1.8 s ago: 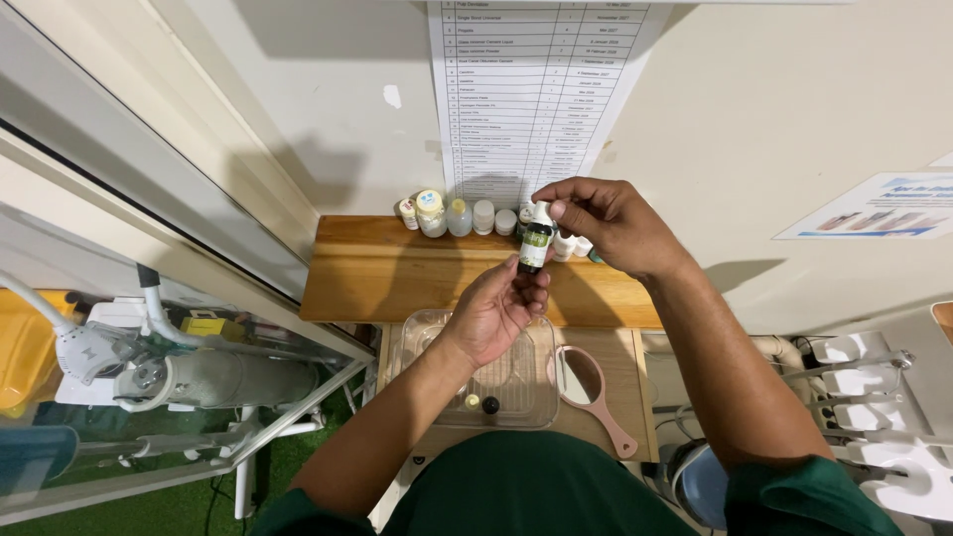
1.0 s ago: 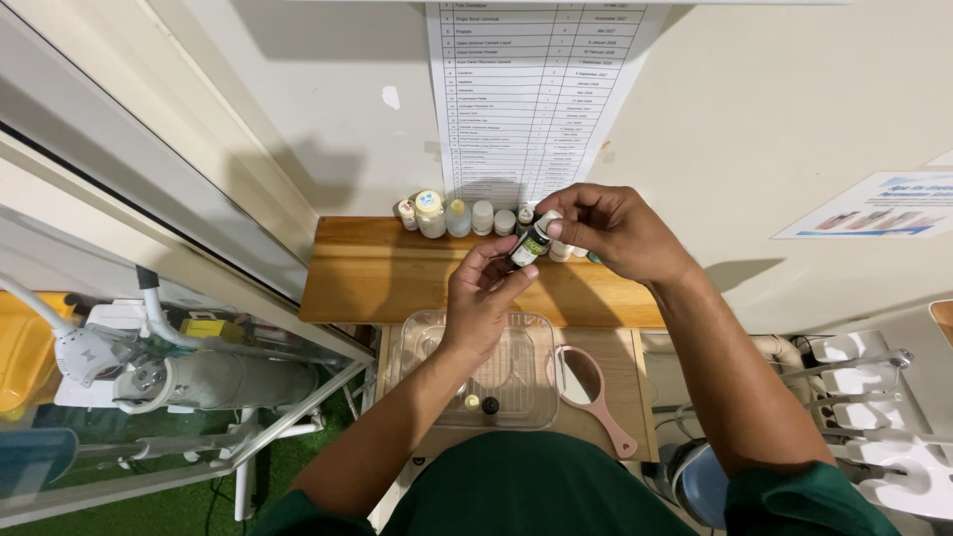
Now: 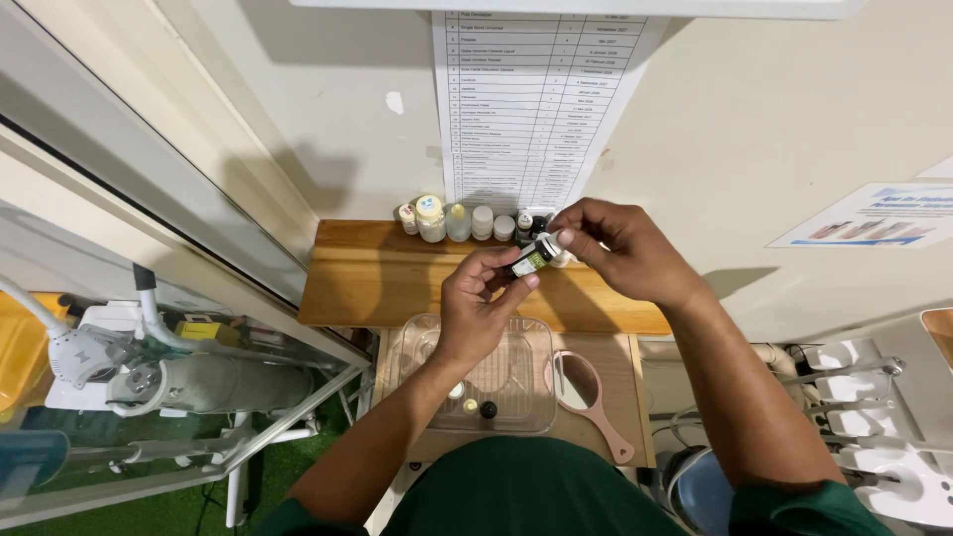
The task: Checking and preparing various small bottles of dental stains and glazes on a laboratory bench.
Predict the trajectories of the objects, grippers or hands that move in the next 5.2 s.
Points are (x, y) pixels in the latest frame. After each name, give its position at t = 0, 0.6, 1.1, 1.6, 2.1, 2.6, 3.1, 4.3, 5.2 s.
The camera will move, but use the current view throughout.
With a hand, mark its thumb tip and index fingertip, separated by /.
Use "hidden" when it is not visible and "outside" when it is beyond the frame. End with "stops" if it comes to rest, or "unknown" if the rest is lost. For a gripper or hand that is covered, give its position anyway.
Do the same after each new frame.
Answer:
dark bottle with green and white label: (532, 259) (534, 259) (537, 270) (518, 268) (513, 282) (515, 276) (518, 267) (541, 269) (541, 258)
white cap of green-label bottle: (555, 243) (552, 236) (555, 245) (575, 232) (594, 237) (599, 236) (549, 244) (563, 257) (561, 243)
left hand: (530, 280)/(518, 256) (516, 265)/(531, 268) (512, 270)/(537, 273) (494, 257)/(531, 282) (489, 258)/(518, 292) (488, 253)/(510, 295) (490, 257)/(522, 271) (537, 287)/(532, 266) (531, 275)/(531, 254)
right hand: (562, 235)/(553, 229) (556, 260)/(541, 215) (551, 260)/(549, 229) (582, 243)/(574, 229) (605, 242)/(609, 219) (608, 239)/(605, 221) (565, 252)/(552, 241) (555, 240)/(588, 255) (564, 250)/(564, 234)

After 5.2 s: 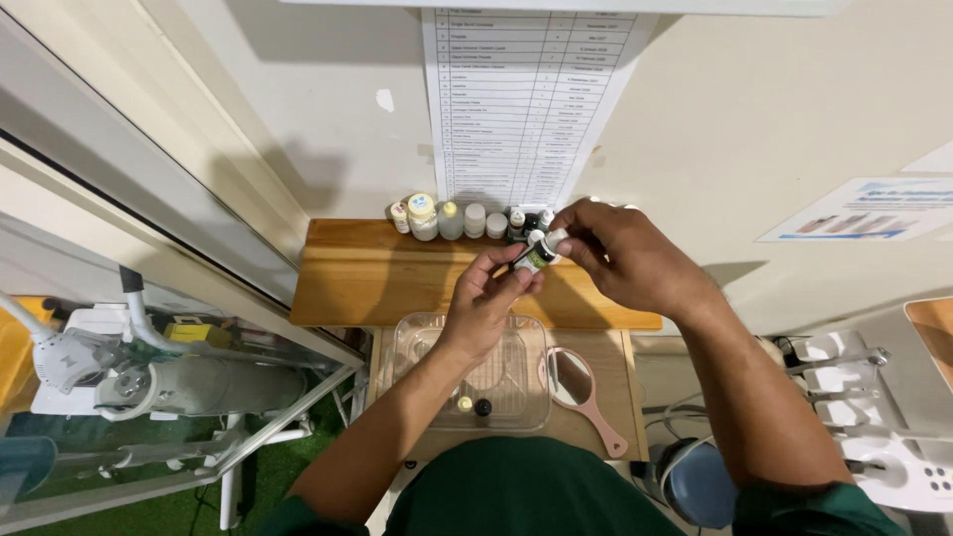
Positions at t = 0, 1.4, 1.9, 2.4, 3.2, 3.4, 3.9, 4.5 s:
dark bottle with green and white label: (535, 256) (626, 235) stops
white cap of green-label bottle: (555, 240) (634, 223) stops
amber glass bottle with white label: hidden (441, 369) (441, 369) (441, 369) (504, 238) (527, 218) (541, 203) (545, 170)
white cap of amber bottle: hidden (440, 364) (440, 364) (440, 364) (511, 217) (535, 196) (554, 183) (576, 176)
left hand: (524, 274)/(524, 253) (450, 308)/(453, 296) (446, 307)/(448, 297) (417, 308)/(423, 296) (490, 263)/(493, 236) (519, 246)/(515, 220) (532, 230)/(526, 205) (527, 177)/(529, 147)
right hand: (558, 248)/(558, 232) (631, 231)/(632, 222) (629, 232)/(634, 214) (450, 369)/(432, 358) (520, 224)/(504, 209) (546, 202)/(522, 187) (566, 190)/(542, 174) (578, 198)/(577, 171)

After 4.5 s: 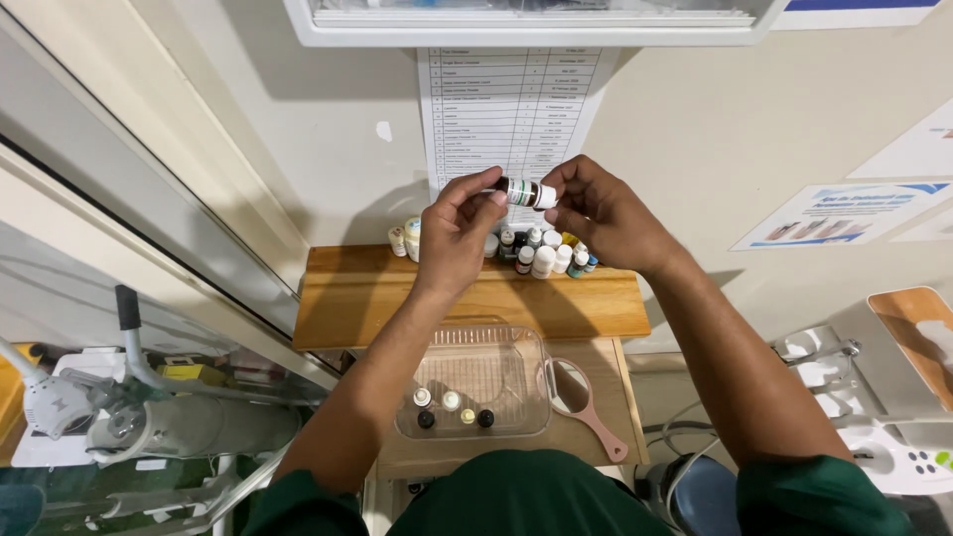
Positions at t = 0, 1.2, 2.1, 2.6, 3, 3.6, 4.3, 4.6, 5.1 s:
amber glass bottle with white label: (518, 192) (547, 209) (555, 200) (554, 200) (552, 203) (554, 222) (552, 244) (550, 252) (544, 258)
white cap of amber bottle: (546, 197) (557, 182) (586, 191) (585, 189) (565, 221) (571, 200) (566, 219) (558, 229) (556, 232)
left hand: (501, 199)/(501, 172) (552, 237)/(536, 206) (550, 228)/(540, 190) (549, 225)/(541, 190) (542, 209)/(538, 181) (568, 240)/(558, 219) (540, 253)/(558, 257) (535, 256)/(557, 254) (525, 262)/(551, 251)
right hand: (548, 215)/(545, 191) (562, 181)/(545, 168) (591, 196)/(578, 179) (589, 197)/(578, 178) (567, 234)/(573, 212) (563, 206)/(567, 190) (557, 230)/(544, 177) (551, 235)/(546, 222) (553, 243)/(540, 230)

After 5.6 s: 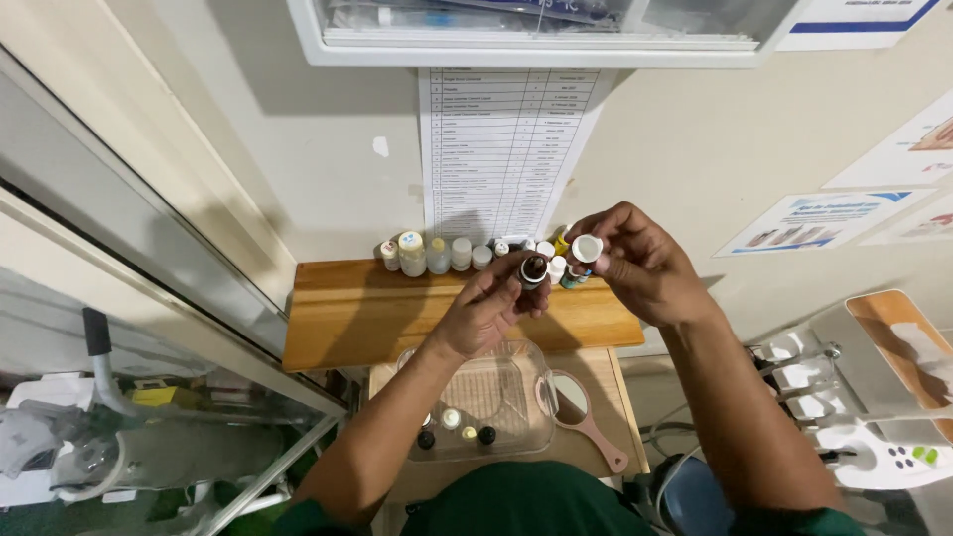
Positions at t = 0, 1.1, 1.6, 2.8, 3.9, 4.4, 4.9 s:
amber glass bottle with white label: (532, 272) (539, 263) (538, 261) (543, 255) stops
white cap of amber bottle: (587, 249) (577, 203) (604, 169) (605, 184) (581, 202) (584, 199) (610, 179)
thin clear applicator stick: hidden (556, 238) (570, 220) (570, 225) hidden hidden (572, 216)
left hand: (514, 280)/(539, 257) (520, 275)/(536, 259) (520, 273)/(535, 257) (523, 266)/(544, 252) stops
right hand: (595, 259)/(596, 241) (566, 238)/(565, 225) (588, 206)/(588, 195) (586, 222)/(584, 205) (575, 238)/(569, 225) (574, 242)/(568, 223) (592, 215)/(592, 201)

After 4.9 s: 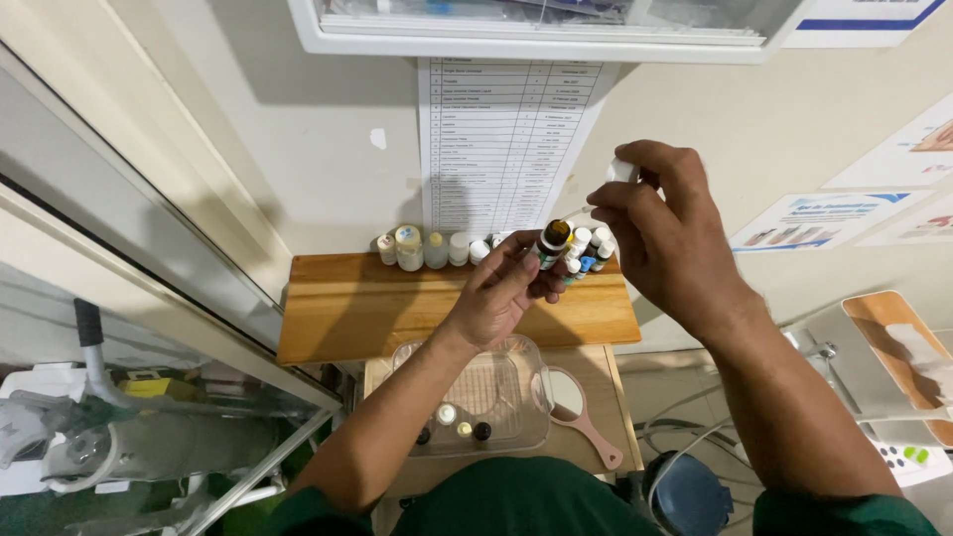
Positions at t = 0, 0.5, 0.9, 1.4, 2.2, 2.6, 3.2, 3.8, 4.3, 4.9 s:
amber glass bottle with white label: (549, 246) (546, 243) (548, 242) (550, 242) (548, 243) (550, 245) (551, 251) (553, 263) (556, 268) (560, 270)
white cap of amber bottle: (621, 173) (632, 168) (644, 163) (643, 164) (627, 170) (588, 195) (576, 217) (565, 244) (570, 249) (573, 254)
left hand: (530, 257)/(554, 240) (527, 254)/(552, 235) (528, 254)/(552, 236) (529, 255)/(553, 237) (530, 256)/(552, 238) (530, 256)/(553, 240) (533, 265)/(552, 252) (535, 265)/(556, 263) (538, 268)/(558, 267) (542, 274)/(558, 274)
right hand: (601, 209)/(602, 195) (608, 201)/(609, 194) (614, 194)/(618, 187) (614, 193)/(620, 189) (608, 197)/(608, 195) (584, 238)/(568, 219) (594, 228)/(586, 200) (576, 251)/(562, 233) (572, 260)/(558, 244) (579, 238)/(574, 233)

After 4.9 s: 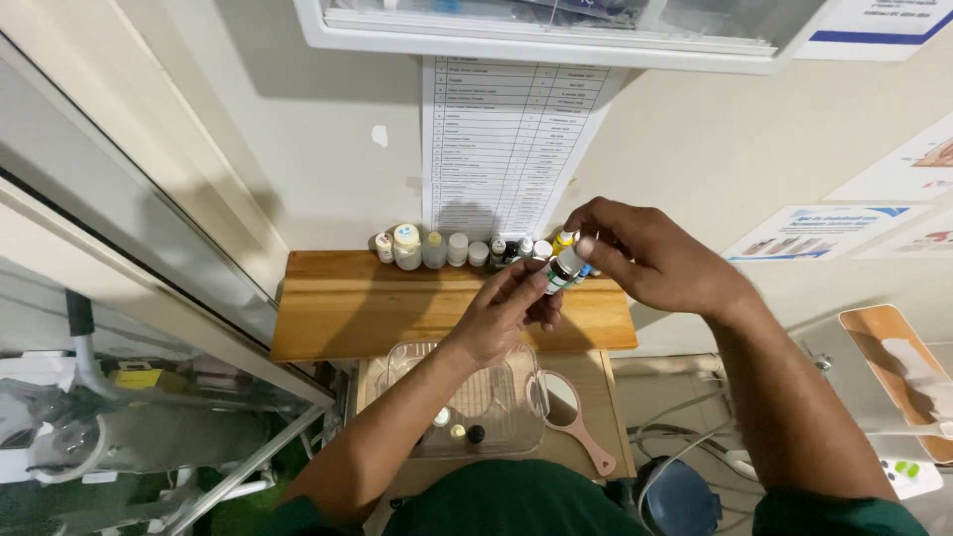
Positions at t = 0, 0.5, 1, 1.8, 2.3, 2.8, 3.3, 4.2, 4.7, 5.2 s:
amber glass bottle with white label: (558, 274) (548, 277) (517, 264) (470, 279) (465, 283) (470, 288) (470, 288) hidden hidden hidden
white cap of amber bottle: (572, 259) (563, 267) (530, 247) (474, 270) (468, 272) (472, 277) (472, 277) hidden hidden hidden
white plastic bottle with cream cap: (441, 417) (441, 417) (441, 417) (441, 417) (441, 417) (426, 433) (453, 374) (505, 244) (519, 241) (526, 239)
left hand: (540, 277)/(556, 277) (539, 281)/(554, 267) (446, 242)/(459, 233) (363, 294)/(373, 285) (377, 305)/(389, 298) (428, 310)/(433, 306) (432, 309)/(442, 304) (508, 276)/(493, 245) (526, 272)/(504, 242) (522, 267)/(509, 244)
right hand: (578, 243)/(573, 238) (558, 262)/(577, 258) (531, 256)/(529, 239) (480, 274)/(474, 264) (478, 275)/(468, 260) (439, 431)/(421, 422) (467, 379)/(447, 363) (524, 238)/(510, 220) (535, 233)/(520, 217) (542, 229)/(521, 214)

